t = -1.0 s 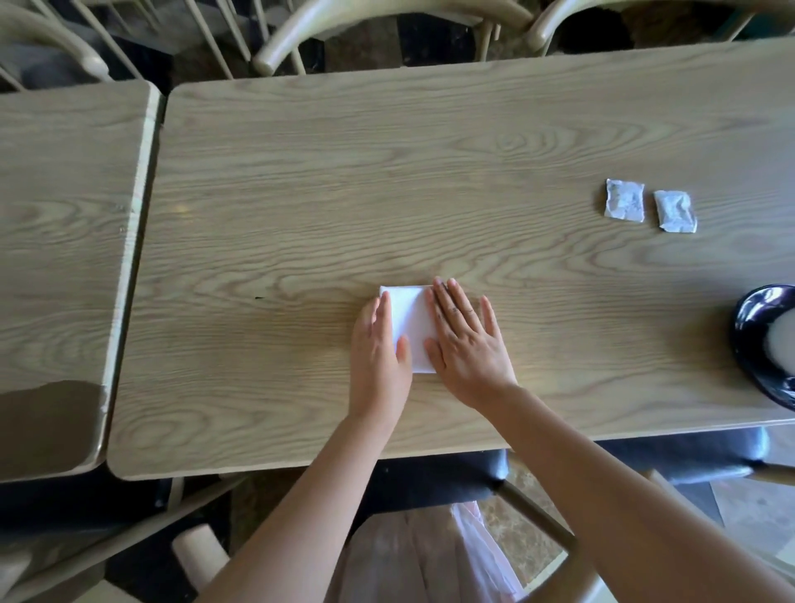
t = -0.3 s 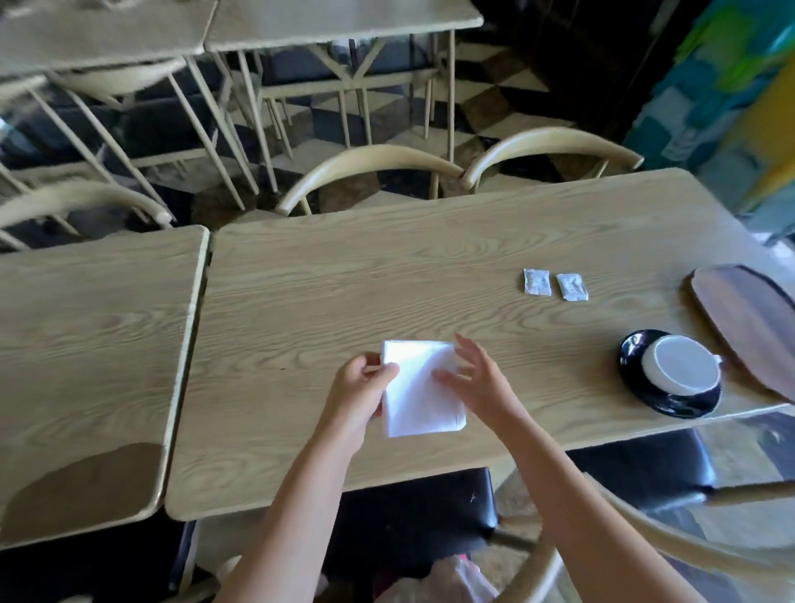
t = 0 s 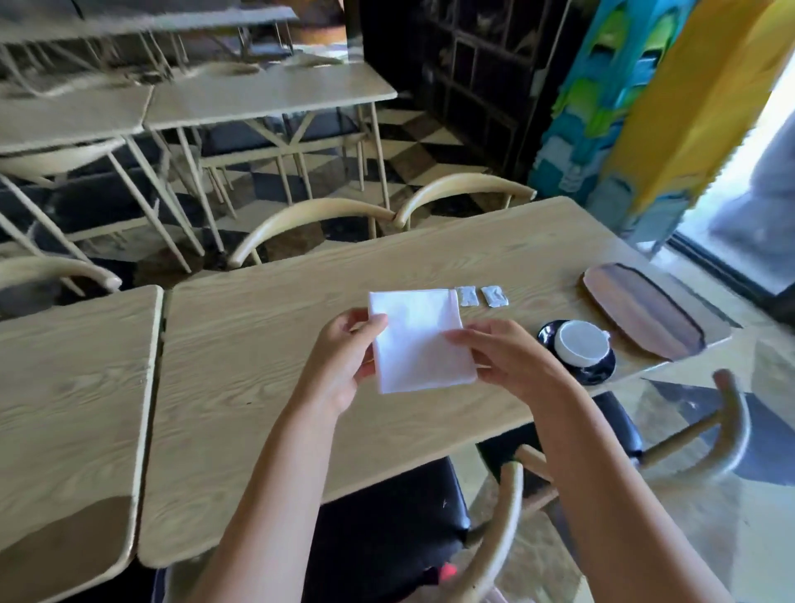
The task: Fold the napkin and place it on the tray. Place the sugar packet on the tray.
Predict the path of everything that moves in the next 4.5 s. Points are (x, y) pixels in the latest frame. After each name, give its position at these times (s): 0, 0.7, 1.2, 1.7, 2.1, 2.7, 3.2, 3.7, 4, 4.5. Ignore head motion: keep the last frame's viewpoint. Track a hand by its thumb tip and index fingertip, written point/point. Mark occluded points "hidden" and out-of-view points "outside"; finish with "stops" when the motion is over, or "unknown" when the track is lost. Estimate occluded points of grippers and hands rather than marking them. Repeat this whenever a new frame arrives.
white folded napkin: (421, 339) outside outside (790, 232) (693, 246) (642, 286) (635, 285) stops
left hand: (385, 317)/(386, 321) (767, 319)/outside outside (715, 239)/(730, 231) (656, 254)/(663, 250) (622, 292)/(626, 282) (642, 302)/(621, 284) (639, 301)/(618, 283) (625, 281)/(617, 273) (519, 299)/(509, 291)
right hand: (443, 337)/(440, 343) outside outside outside (706, 248)/(701, 239) (654, 285)/(648, 274) (648, 293)/(638, 274) (639, 295)/(631, 274) (634, 274)/(631, 264) (550, 280)/(534, 270)

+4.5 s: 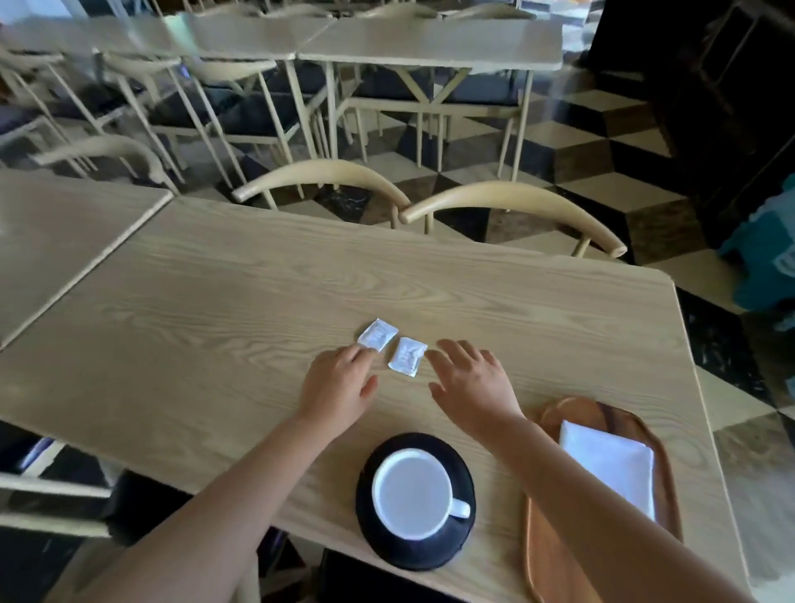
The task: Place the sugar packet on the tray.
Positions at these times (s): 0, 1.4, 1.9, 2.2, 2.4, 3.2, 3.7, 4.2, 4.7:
grey and white sugar packet: (378, 334) (369, 356) (361, 370) (410, 415) (446, 447) (616, 602) (589, 580) (585, 578) (585, 570)
grey and white sugar packet: (407, 356) (400, 352) (389, 360) (409, 369) (472, 374) outside (638, 594) (630, 597) (624, 584)
left hand: (371, 380)/(373, 361) (357, 361)/(361, 351) (372, 361)/(382, 356) (389, 350)/(396, 317) (459, 394)/(458, 360) (600, 599)/(627, 598) (574, 565)/(574, 563) outside/(589, 578) (579, 597)/(587, 565)
right hand: (437, 381)/(431, 353) (407, 344)/(407, 334) (389, 354)/(382, 319) (419, 360)/(413, 353) (490, 379)/(496, 382) outside (654, 594)/(658, 595) outside/(632, 583) outside/(623, 569)

